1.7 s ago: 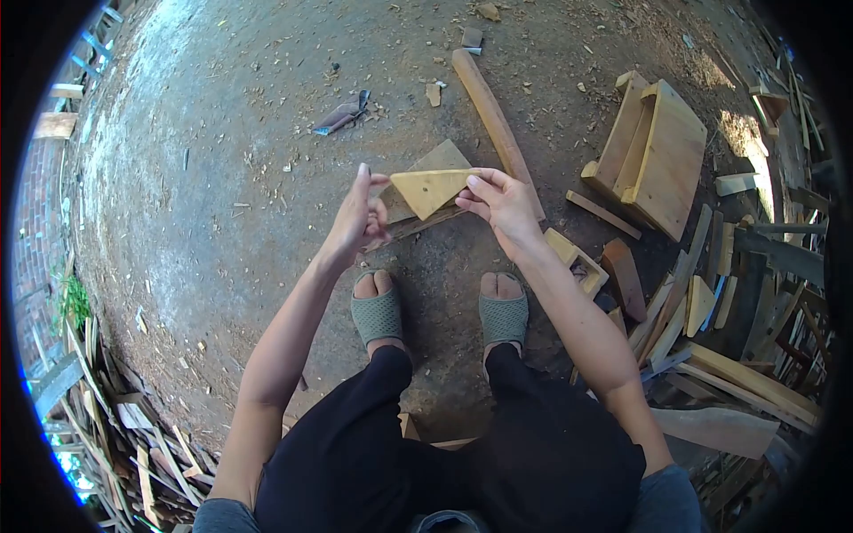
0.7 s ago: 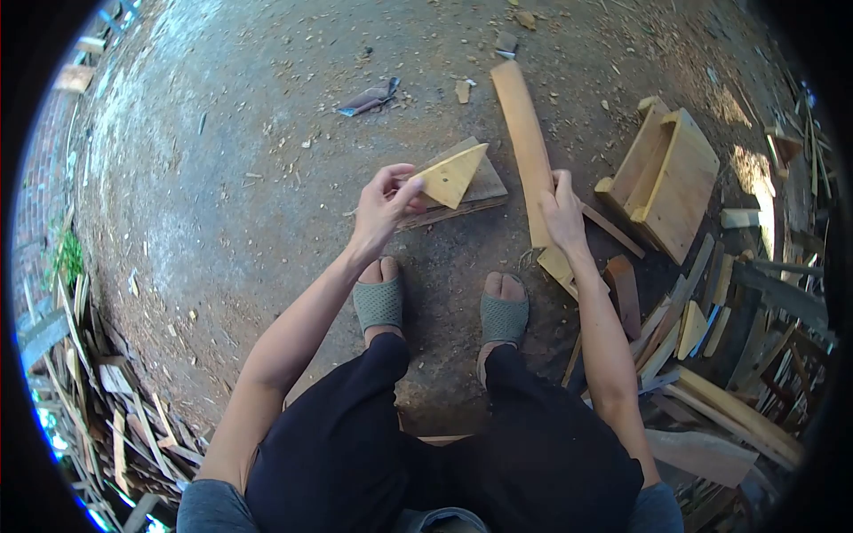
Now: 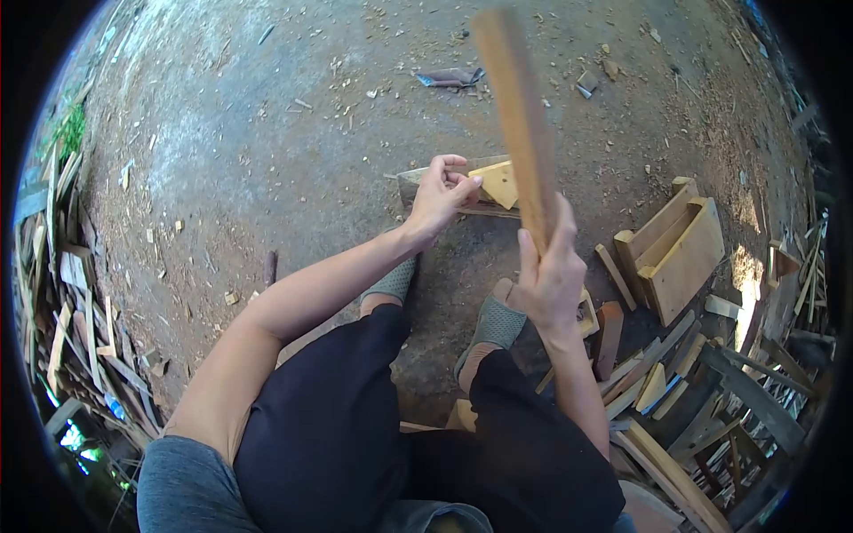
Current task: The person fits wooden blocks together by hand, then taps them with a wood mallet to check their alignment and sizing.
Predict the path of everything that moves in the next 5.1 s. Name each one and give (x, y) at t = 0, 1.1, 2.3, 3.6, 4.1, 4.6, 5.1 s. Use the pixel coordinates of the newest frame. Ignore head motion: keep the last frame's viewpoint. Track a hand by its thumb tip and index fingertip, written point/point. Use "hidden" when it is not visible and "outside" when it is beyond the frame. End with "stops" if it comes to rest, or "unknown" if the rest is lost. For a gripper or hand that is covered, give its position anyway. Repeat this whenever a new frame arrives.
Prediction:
triangular wooden piece joined to a block: (496, 184) (504, 183) (541, 182) (524, 191) (532, 223) (518, 216) (525, 201)
long thick wooden mallet stick: (524, 140) (545, 152) (593, 183) stops
left hand: (478, 178)/(463, 163) (450, 169)/(446, 166) (545, 199)/(542, 152) (500, 153)/(517, 183) (509, 183)/(519, 209) (493, 176)/(526, 197) (495, 173)/(514, 201)
right hand: (524, 230)/(560, 192) (536, 247)/(568, 210) (555, 208)/(558, 179) (510, 233)/(577, 181) (520, 231)/(567, 193) (552, 199)/(551, 179) (506, 229)/(552, 173)

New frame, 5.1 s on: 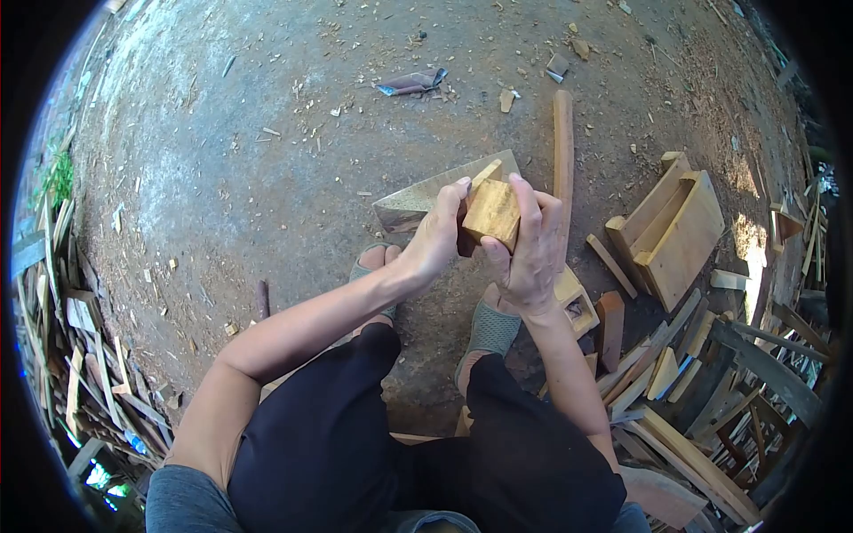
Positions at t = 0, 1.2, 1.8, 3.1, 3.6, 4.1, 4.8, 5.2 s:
triangular wooden piece joined to a block: (489, 209) (488, 190) (497, 202) (492, 221) (503, 232) (500, 238) (484, 200) (488, 217)
left hand: (458, 181)/(485, 206) (446, 147)/(487, 168) (478, 165)/(478, 178) (469, 159)/(464, 191) (502, 230)/(513, 174) (508, 275)/(531, 190) (476, 213)/(470, 170) (489, 225)/(488, 188)
right hand: (472, 242)/(516, 174) (542, 192)/(478, 179) (545, 188)/(488, 185) (552, 202)/(495, 197) (551, 203)/(480, 202) (538, 198)/(476, 205) (484, 225)/(504, 189) (471, 252)/(490, 190)

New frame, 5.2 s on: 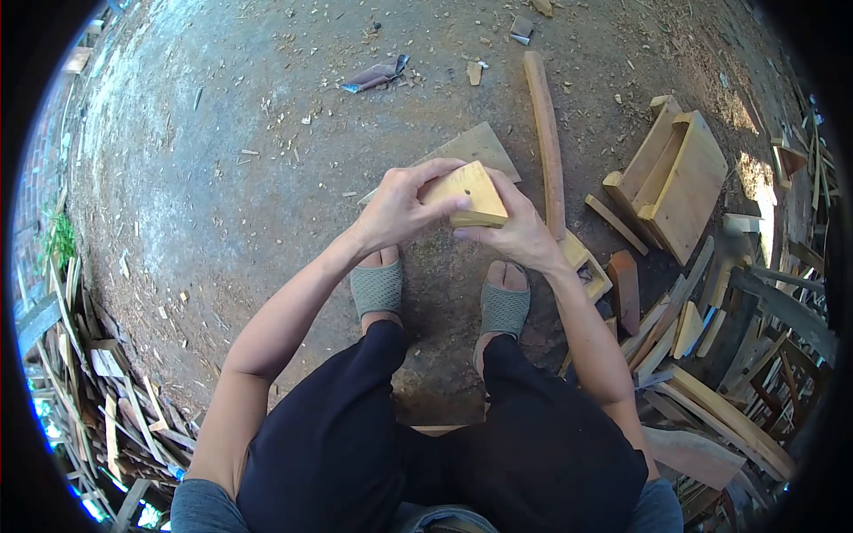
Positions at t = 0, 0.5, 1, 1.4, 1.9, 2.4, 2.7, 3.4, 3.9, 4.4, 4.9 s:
triangular wooden piece joined to a block: (469, 196) (460, 195) (456, 190) (449, 193) (451, 200) (486, 249) (657, 300) (678, 350) stops
long pale gray wooden slat: hidden hidden (640, 387) (640, 387) (640, 387) (640, 387) (640, 387) (624, 398) (623, 416) stops
left hand: (469, 204)/(464, 166) (428, 158)/(443, 154) (427, 162)/(445, 167) (429, 167)/(448, 166) (427, 186)/(446, 179) (481, 285)/(503, 240) (465, 318)/(531, 197) (623, 486)/(676, 271) (562, 414)/(560, 204) (553, 390)/(551, 213) (455, 325)/(478, 124)
right hand: (458, 235)/(468, 168) (438, 235)/(476, 178) (448, 232)/(470, 162) (455, 236)/(468, 163) (467, 241)/(473, 166) (523, 315)/(530, 245) (668, 349)/(681, 348) (605, 379)/(616, 373) (624, 363)/(631, 353) (627, 363)/(629, 355) (632, 365)/(640, 366)

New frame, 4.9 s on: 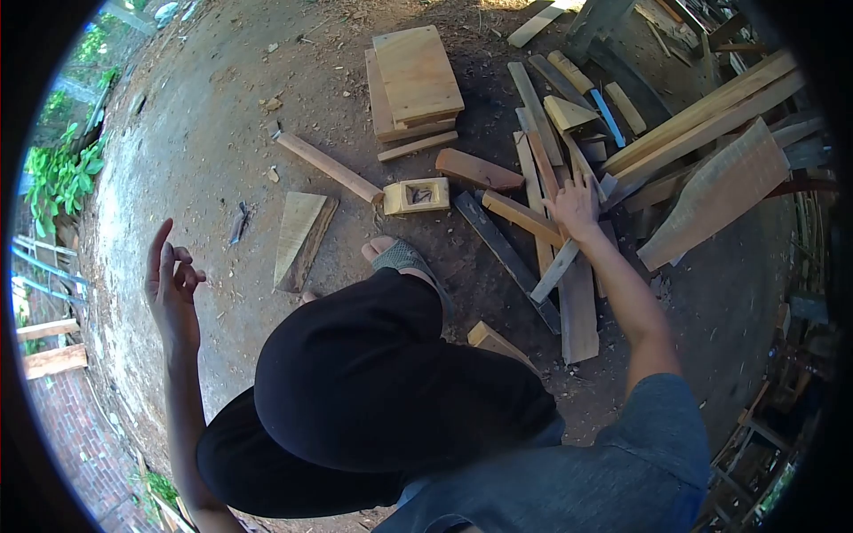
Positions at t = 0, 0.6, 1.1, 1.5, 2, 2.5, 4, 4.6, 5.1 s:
long pale gray wooden slat: (572, 243) (572, 243) (546, 235) (509, 214) (432, 162) (266, 172) (272, 247) (265, 245) (261, 257)
short tan wooden strip: (417, 145) (417, 145) (417, 145) (417, 145) (417, 145) (417, 145) (301, 223) stops
thin reddish-brown wooden strip: (544, 165) (552, 123) (511, 146) stops
left hand: (167, 246)/(167, 221) (150, 249)/(147, 223) (154, 245)/(151, 219) (157, 245)/(155, 218) (220, 242)/(229, 220) (288, 240)/(294, 220) (282, 277)/(297, 285) (275, 277)/(283, 296) (269, 298)/(257, 288)
right hand: (554, 202)/(565, 194) (562, 164)/(570, 158) (533, 248)/(527, 238) (498, 228)/(507, 208) (407, 142)/(422, 144) (277, 141)/(278, 161) (289, 210)/(295, 218) (295, 215)/(305, 209) (308, 198)/(291, 196)

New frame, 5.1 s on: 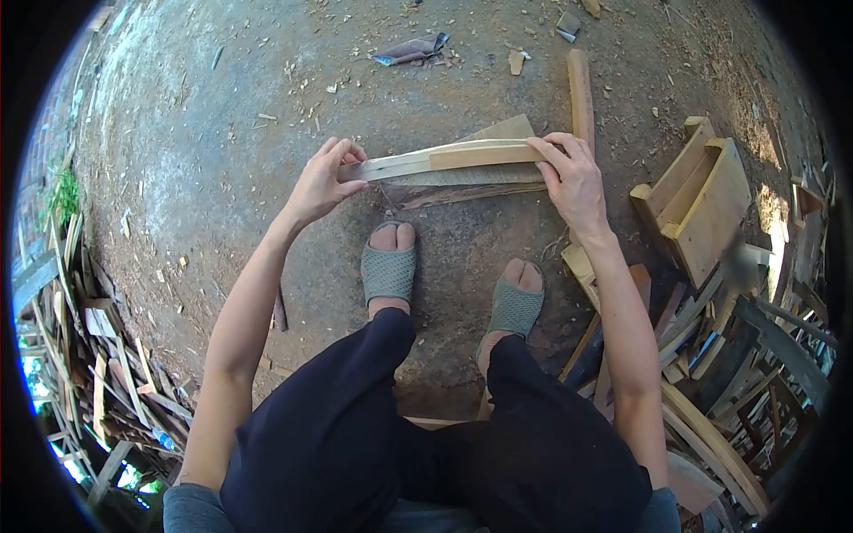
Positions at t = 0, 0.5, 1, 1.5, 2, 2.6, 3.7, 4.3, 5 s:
long pale gray wooden slat: (426, 160) (430, 158) (424, 158) (430, 155) (438, 153) (454, 156) (478, 164) (477, 165) (463, 159)
short tan wooden strip: (488, 156) (489, 174) (461, 160) (469, 158) (472, 154) (477, 156) (490, 159) (490, 159) (481, 161)
left hand: (364, 187)/(360, 158) (347, 187)/(344, 162) (344, 191)/(341, 162) (418, 174)/(425, 141) (415, 172)/(420, 150) (414, 181)/(426, 153) (419, 176)/(425, 152) stops
right hand: (545, 164)/(535, 137) (554, 177)/(543, 158) (524, 161)/(515, 144) (544, 174)/(548, 138) (537, 175)/(541, 141) (537, 168)/(538, 139) (607, 286)/(610, 280) (607, 288)/(607, 276) (604, 293)/(606, 283)

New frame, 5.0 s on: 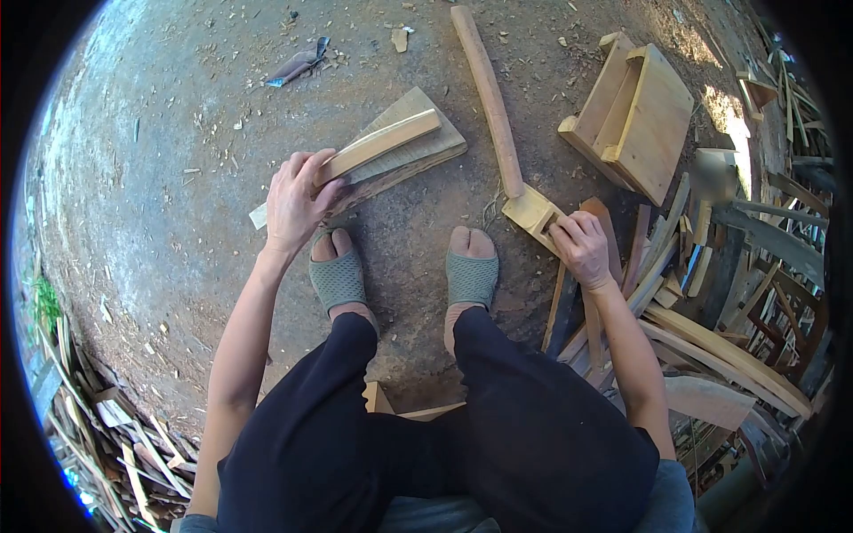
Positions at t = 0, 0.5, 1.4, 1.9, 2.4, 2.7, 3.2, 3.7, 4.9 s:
long pale gray wooden slat: (340, 153) (339, 157) (342, 167) (343, 175) (335, 165) (332, 158) stops
short tan wooden strip: (378, 147) (379, 153) hidden hidden (384, 126) stops
small metal nail: hidden hidden (469, 178) (462, 189) (438, 195) (440, 198) (447, 201) (447, 185) (446, 133)
left hand: (335, 182)/(331, 153) (339, 185)/(327, 158) (331, 192)/(344, 158) (335, 199)/(349, 168) (322, 187)/(339, 157) (331, 181)/(334, 145) (85, 389)/(113, 276) (61, 334)/(82, 256) (72, 411)/(93, 438)
right hand: (558, 238)/(557, 227) (571, 234)/(574, 231) (473, 183)/(471, 173) (463, 194)/(462, 189) (439, 197)/(439, 193) (441, 200)/(442, 194) (450, 201)/(450, 195) (447, 187)/(448, 182) (460, 128)/(458, 122)

